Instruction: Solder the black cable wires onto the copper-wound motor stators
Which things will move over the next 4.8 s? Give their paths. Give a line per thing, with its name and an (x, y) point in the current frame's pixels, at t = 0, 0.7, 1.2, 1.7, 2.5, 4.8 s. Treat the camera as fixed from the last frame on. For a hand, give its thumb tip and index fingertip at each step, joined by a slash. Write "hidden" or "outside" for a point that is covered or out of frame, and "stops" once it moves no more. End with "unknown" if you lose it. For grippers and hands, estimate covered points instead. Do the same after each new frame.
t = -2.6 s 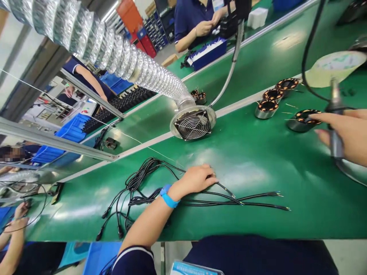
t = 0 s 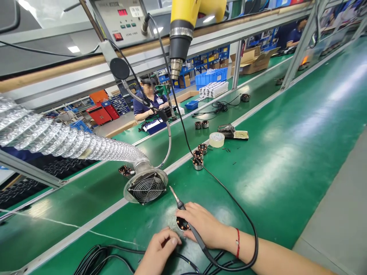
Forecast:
soldering iron: (185, 214) (186, 213) (205, 196) (193, 213) (191, 216) (205, 228)
copper-wound motor stator: (183, 223) (184, 221) (187, 215) (181, 220) (180, 216) (180, 216)
black power cable: (103, 251) (106, 249) (92, 261) (88, 263) (93, 262) (97, 255)
left hand: (178, 235)/(179, 246) (183, 244)/(182, 240) (176, 238)/(178, 240) outside/(179, 273) (178, 244)/(176, 244) (174, 218)/(172, 223)
right hand: (184, 235)/(174, 216) (187, 230)/(176, 215) (193, 201)/(189, 188) (180, 220)/(178, 204) (178, 229)/(177, 208) (195, 232)/(201, 230)

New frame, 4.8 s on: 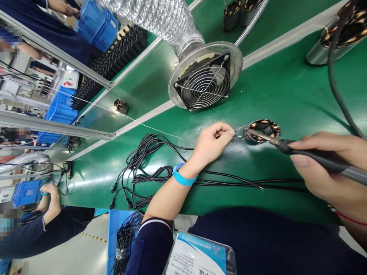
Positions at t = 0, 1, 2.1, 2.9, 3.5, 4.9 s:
soldering iron: (307, 154) (304, 153) (272, 137) (318, 135) (309, 167) (283, 142)
left hand: (235, 131)/(232, 136) (234, 130)/(232, 134) (229, 130)/(229, 132) (235, 142)/(232, 147) (237, 143)/(235, 148) (237, 142)/(236, 147)
right hand: (283, 154)/(285, 153) (282, 152)/(284, 148) (247, 136)/(246, 116) (279, 129)/(284, 115) (289, 163)/(293, 171) (255, 141)/(254, 119)

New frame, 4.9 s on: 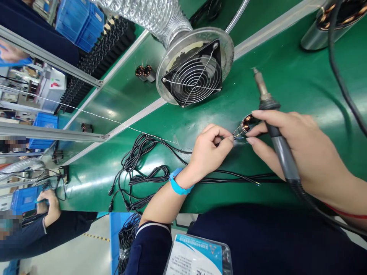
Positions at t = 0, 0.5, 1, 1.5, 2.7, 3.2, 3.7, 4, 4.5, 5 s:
soldering iron: (277, 136) (274, 134) (302, 146) (318, 177) (313, 176) (311, 176) (287, 148) (276, 135) (272, 134) (265, 136)
copper-wound motor stator: (250, 125) (250, 124) (254, 124) (254, 124) (254, 124) (254, 124) (254, 124) (246, 127) (249, 131) (251, 138)
left hand: (231, 138)/(230, 142) (239, 144)/(242, 140) (237, 146)/(233, 149) (243, 148)/(239, 151) (245, 146)/(238, 148) (246, 146)/(240, 148) (245, 146)/(240, 148) (244, 146)/(239, 147) (232, 141)/(228, 139) (230, 138)/(223, 142)
right hand: (249, 136)/(246, 113) (246, 138)/(246, 111) (282, 148)/(276, 137) (295, 178)/(320, 188) (288, 177)/(310, 187) (294, 180)/(312, 185) unknown

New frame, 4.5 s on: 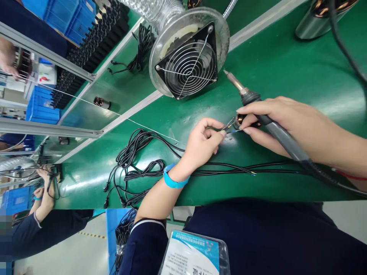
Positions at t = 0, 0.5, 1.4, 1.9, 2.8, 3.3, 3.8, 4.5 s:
soldering iron: (267, 122) (260, 125) (270, 117) (269, 108) (288, 78) (298, 62) (268, 122) (258, 126)
copper-wound motor stator: (244, 121) (246, 129) (232, 124) (170, 109) stops
copper-wound motor stator: (320, 19) (320, 19) (320, 19) (320, 19) (320, 19) (271, 68) (241, 127) (242, 128)
left hand: (228, 132)/(223, 130) (226, 129)/(218, 133) (203, 114)/(203, 118) (164, 123)/(164, 124) (165, 124)/(163, 125) (192, 127)/(187, 129) (220, 122)/(219, 131) (231, 128)/(229, 136)
right hand: (245, 126)/(232, 114) (241, 133)/(229, 118) (239, 122)/(236, 98) (246, 120)/(239, 101) unknown

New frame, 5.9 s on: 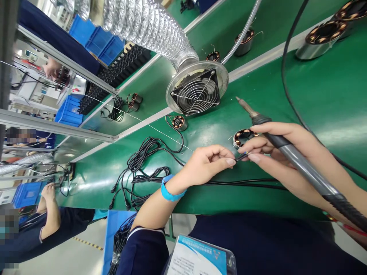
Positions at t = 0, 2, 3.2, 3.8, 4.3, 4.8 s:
soldering iron: (281, 142) (294, 155) (265, 140) (254, 144) (255, 142) (289, 167)
left hand: (238, 161)/(231, 163) (228, 144)/(224, 149) (227, 143)/(223, 148) (225, 145)/(220, 147) (228, 147)/(225, 152) (231, 151)/(227, 156)
right hand: (250, 153)/(251, 132) (310, 174)/(299, 154) (241, 148)/(233, 127) (234, 148)/(230, 130) (235, 145)/(230, 127) (281, 174)/(280, 170)

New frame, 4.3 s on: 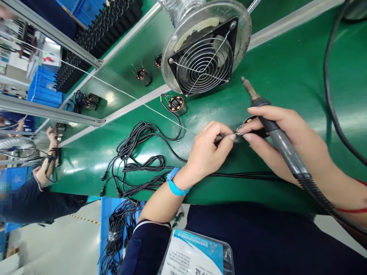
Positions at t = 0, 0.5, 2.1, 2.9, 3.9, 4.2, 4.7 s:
soldering iron: (274, 130) (317, 162) hidden (279, 140) (277, 129) (317, 142) (316, 175)
copper-wound motor stator: (252, 127) (260, 127) hidden (252, 128) (253, 127) (261, 129) (261, 129)
black power cable: (142, 167) (145, 166) (147, 166) (145, 167) (145, 168) (146, 168) (150, 166)
left hand: (236, 135)/(232, 141) (238, 140)/(233, 145) (240, 137)/(233, 143) (236, 136)/(234, 142) (232, 138)/(232, 142) (238, 142)/(236, 145) (239, 144)/(236, 148)
right hand: (246, 133)/(243, 109) (308, 172)/(300, 165) unknown

